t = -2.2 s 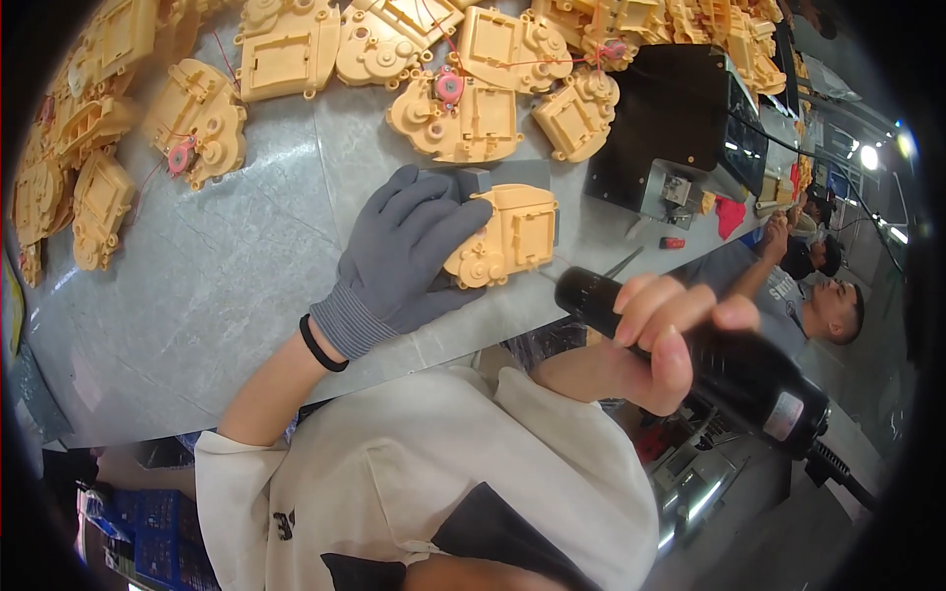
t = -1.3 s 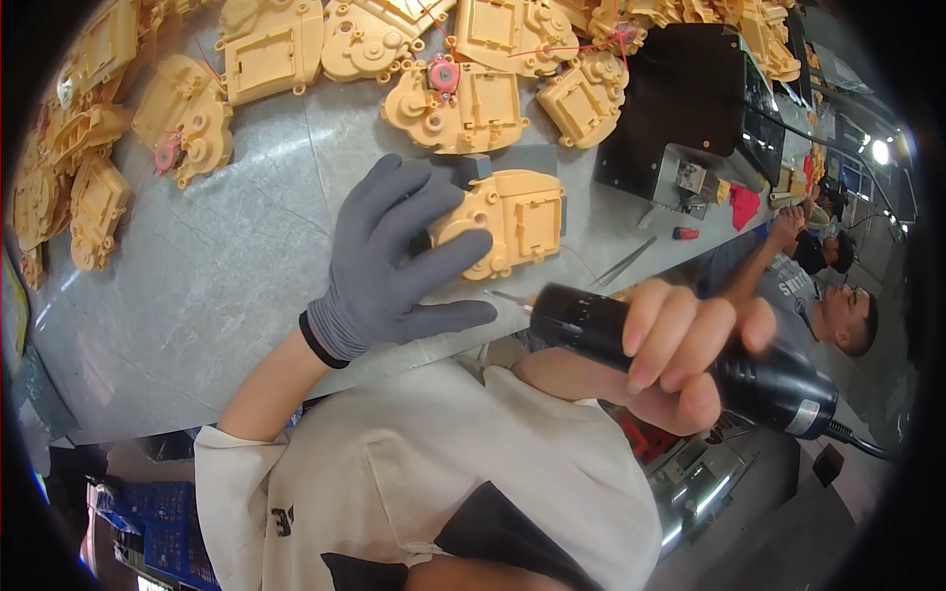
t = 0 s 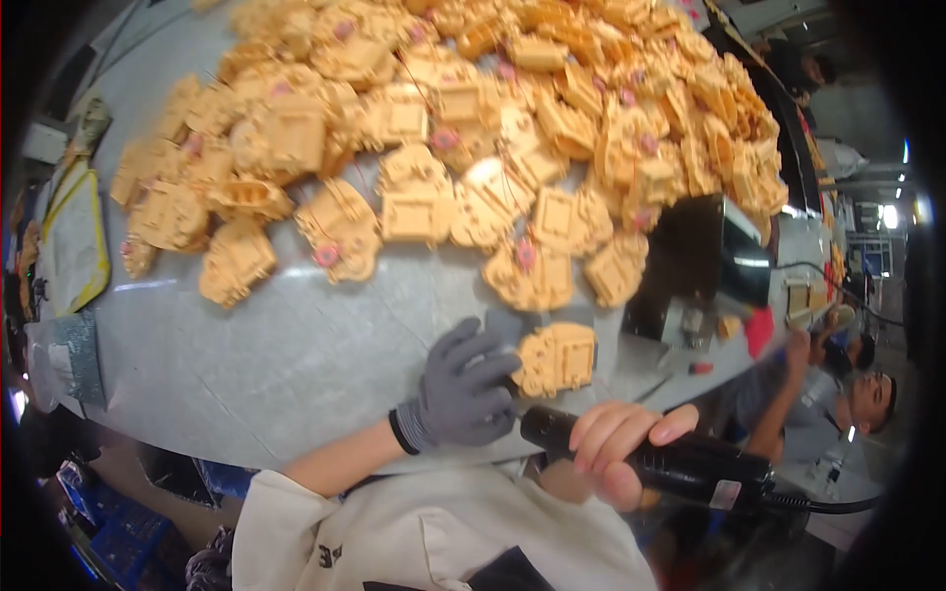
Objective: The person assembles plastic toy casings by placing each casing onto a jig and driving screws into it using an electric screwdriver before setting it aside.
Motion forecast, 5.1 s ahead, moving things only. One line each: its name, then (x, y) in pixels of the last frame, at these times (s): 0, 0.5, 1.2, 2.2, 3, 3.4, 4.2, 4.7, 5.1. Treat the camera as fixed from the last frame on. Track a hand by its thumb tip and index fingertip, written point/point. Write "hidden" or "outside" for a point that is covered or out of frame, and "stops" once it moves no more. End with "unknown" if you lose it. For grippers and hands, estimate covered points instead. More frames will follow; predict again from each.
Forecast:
black electric screwdriver: (658, 461) (657, 483) (647, 485) (690, 478) (676, 467) (669, 468) (698, 443) (692, 441) (706, 441)
left hand: (506, 403)/(494, 397) (505, 405)/(498, 403) (497, 399)/(486, 398) (511, 415)/(516, 402) (519, 418)/(525, 396) (519, 419)/(527, 396) (516, 395)/(537, 348) (521, 390)/(536, 336) (551, 385)/(550, 311)
right hand: (603, 476)/(665, 433) (583, 482)/(650, 453) (586, 490)/(663, 455) (665, 488)/(717, 449) (659, 481)/(717, 437) (644, 477)/(705, 435) (667, 429)/(718, 401) (635, 420)/(683, 400) (678, 432)/(721, 401)

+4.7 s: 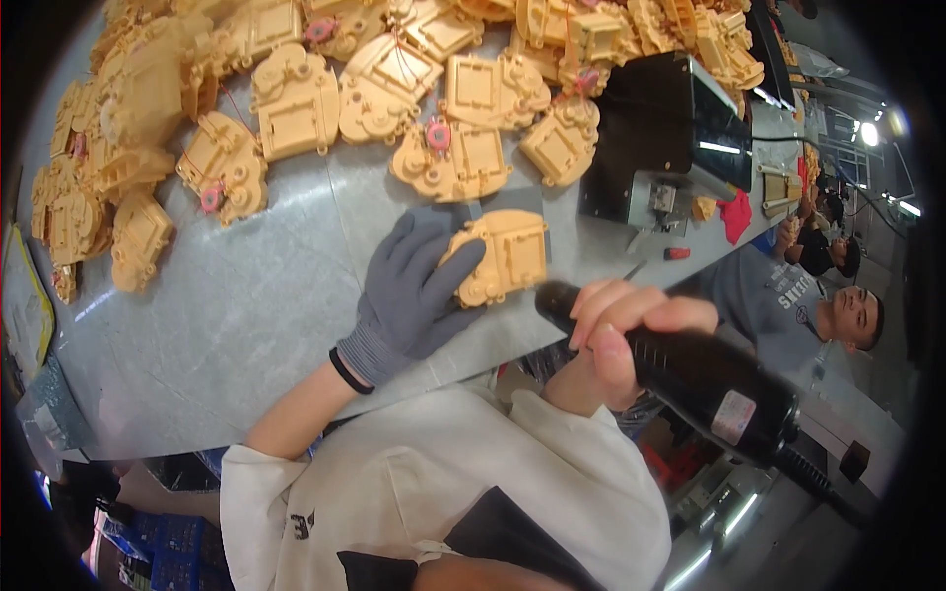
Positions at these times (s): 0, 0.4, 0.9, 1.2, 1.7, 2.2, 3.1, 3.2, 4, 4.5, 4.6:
black electric screwdriver: (677, 369) (693, 360) (709, 349) (695, 322) (706, 310) (702, 357) (752, 270) (744, 290) (772, 284) (692, 410) (655, 430)
yellow plastic toy casing: (497, 257) (505, 269) (209, 404) (216, 473) (203, 382) (509, 285) (488, 270) stops
left hand: (470, 308)/(473, 245) (502, 298)/(486, 213) (202, 431)/(191, 391) (214, 491)/(208, 479) (174, 406)/(160, 356) (488, 294)/(495, 256) (460, 311)/(460, 250) (461, 309)/(462, 247) (471, 314)/(472, 247) (472, 312)/(469, 241) (466, 312)/(463, 237)
right hand: (601, 342)/(661, 317) (658, 349)/(707, 311) (710, 338)/(738, 303) (705, 312)/(726, 286) (716, 297)/(718, 287) (710, 345)/(735, 320) (730, 247)/(758, 241) (722, 260)/(752, 252) (771, 250)/(792, 247) (651, 395)/(719, 370) (586, 417)/(664, 392)

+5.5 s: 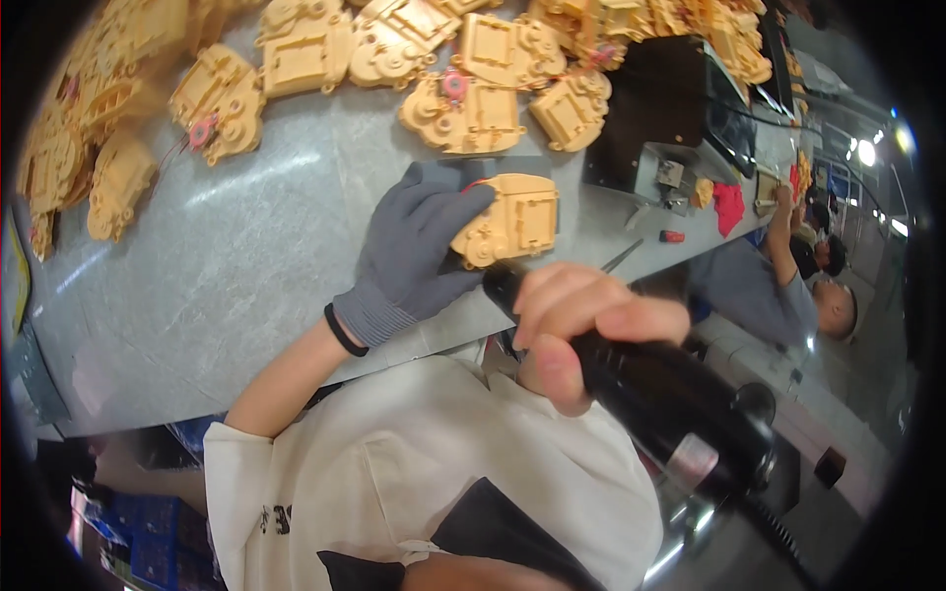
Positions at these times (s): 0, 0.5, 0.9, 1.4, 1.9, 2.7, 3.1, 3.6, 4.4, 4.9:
black electric screwdriver: (633, 372) (763, 248) (712, 319) (697, 237) (698, 233) (695, 500) (721, 376) (670, 291) (755, 323) (763, 265)
yellow plastic toy casing with pink motor: (219, 102) (219, 102) (219, 102) (219, 102) (219, 102) (219, 102) (231, 114) (532, 232) (525, 230) (511, 223)
left hand: (482, 275)/(493, 196) (468, 268)/(480, 189) (476, 271)/(470, 172) (481, 275)/(473, 177) (474, 281)/(458, 199) (158, 457)/(142, 453) (236, 140)/(201, 130) (510, 222)/(521, 171) (536, 296)/(561, 203) (477, 265)/(490, 197)
right hand: (538, 339)/(632, 321) (752, 216)/(775, 209) (662, 292)/(757, 255) (617, 211)/(694, 154) (666, 219)/(713, 178) (721, 590)/outside (715, 370)/(757, 353) (652, 264)/(687, 246) (775, 305)/(792, 300) (752, 233)/(777, 233)

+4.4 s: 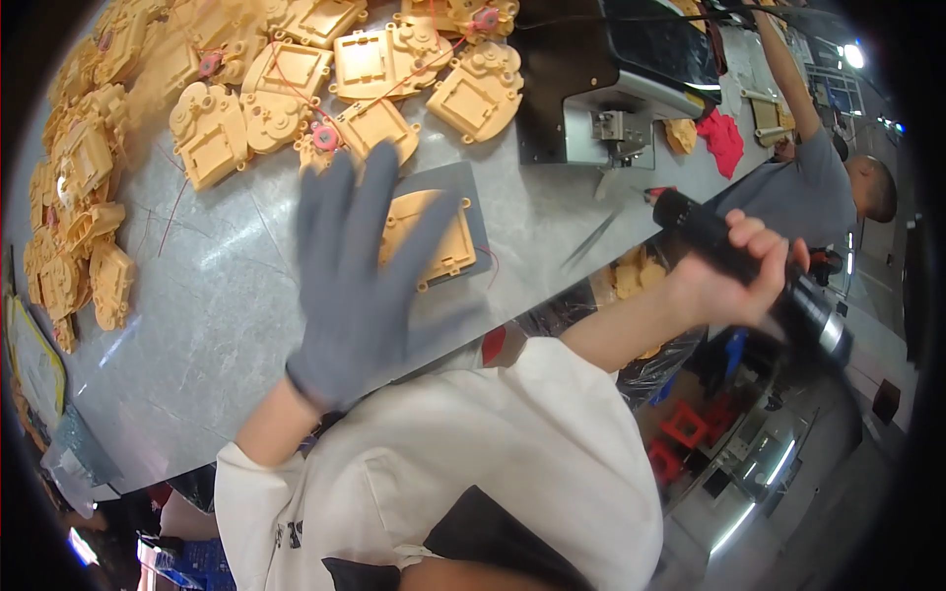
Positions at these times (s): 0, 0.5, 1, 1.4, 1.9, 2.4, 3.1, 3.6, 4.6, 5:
black electric screwdriver: (754, 275) (740, 201) (637, 328) (617, 319) (778, 197) (664, 354) (548, 376) (516, 368) (744, 181) (601, 306)
yellow plastic toy casing with pink motor: (418, 241) (432, 230) (436, 238) (441, 235) (440, 239) (436, 236) stops
left hand: (464, 301)/(445, 203) (420, 279)/(399, 213) (435, 291)/(408, 225) (435, 294)/(415, 225) (434, 295)/(415, 224) (431, 293)/(414, 216) (439, 297)/(420, 216) (443, 299)/(423, 217) (431, 292)/(409, 213) (434, 287)/(395, 201)
right hand: (772, 247)/(796, 235) (714, 164)/(749, 155) (580, 316)/(678, 266) (541, 293)/(619, 260) (763, 156)/(798, 144) (634, 361)/(724, 307) (499, 397)/(586, 348) (455, 375)/(518, 342) (719, 145)/(753, 139) (541, 309)/(658, 230)

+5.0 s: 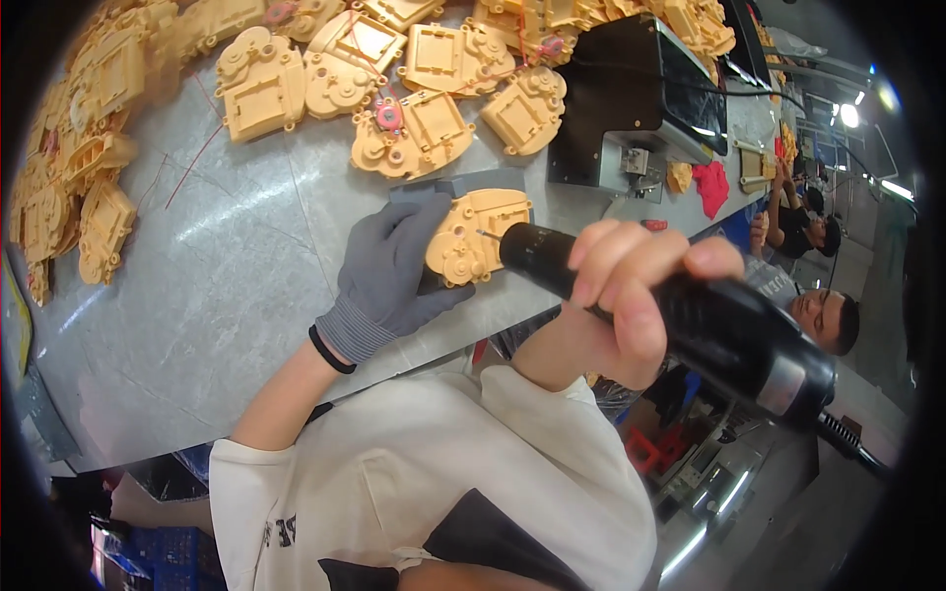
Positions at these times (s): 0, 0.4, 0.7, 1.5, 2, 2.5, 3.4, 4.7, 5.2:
black electric screwdriver: (677, 310) (655, 262) (652, 235) (686, 294) (670, 311) (649, 291) (738, 319) (725, 285) (675, 303)
yellow plastic toy casing with pink motor: (477, 235) (480, 238) (480, 236) (208, 490) hidden hidden hidden hidden hidden
yellow plastic toy casing with pink motor: (411, 134) (411, 134) (411, 134) (411, 134) (423, 138) (442, 231) (472, 244) (454, 220) (456, 219)
left hand: (457, 286)/(442, 196) (461, 294)/(448, 203) (471, 298)/(447, 196) (204, 497)/(195, 479) (393, 159)/(441, 126) (407, 281)/(424, 236) (483, 295)/(501, 198) (427, 264)/(424, 196) (431, 270)/(430, 198)
right hand: (631, 310)/(719, 260) (587, 227)/(677, 193) (562, 221)/(632, 167) (710, 283)/(725, 266) (685, 299)/(713, 271) (657, 277)/(678, 253) (746, 303)/(776, 281) (715, 254)/(753, 234) (621, 282)/(704, 238)

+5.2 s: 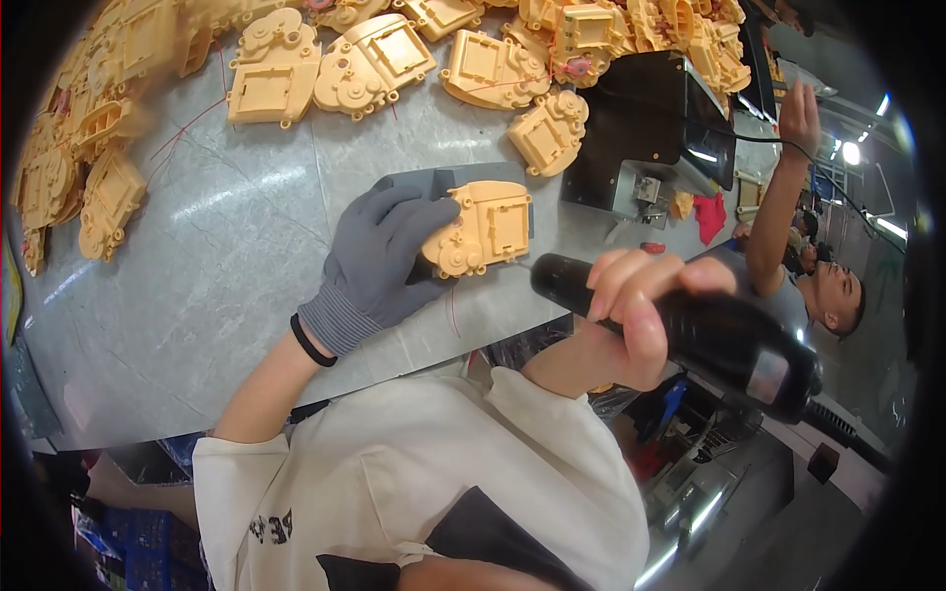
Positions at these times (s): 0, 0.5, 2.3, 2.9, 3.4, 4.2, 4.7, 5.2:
black electric screwdriver: (683, 325) (673, 328) (622, 366) (612, 371) (760, 285) (697, 284) (671, 217) (686, 281)
left hand: (444, 275)/(454, 206) (447, 274)/(455, 205) (450, 278)/(458, 201) (458, 280)/(468, 200) (451, 273)/(464, 204) (454, 272)/(452, 191) (452, 275)/(452, 194) (482, 285)/(458, 184)
right hand: (637, 303)/(713, 269) (624, 311)/(705, 275) (543, 369)/(630, 338) (511, 342)/(595, 325) (758, 251)/(780, 248) (627, 230)/(711, 204) (577, 176)/(635, 132) (687, 270)/(728, 235)

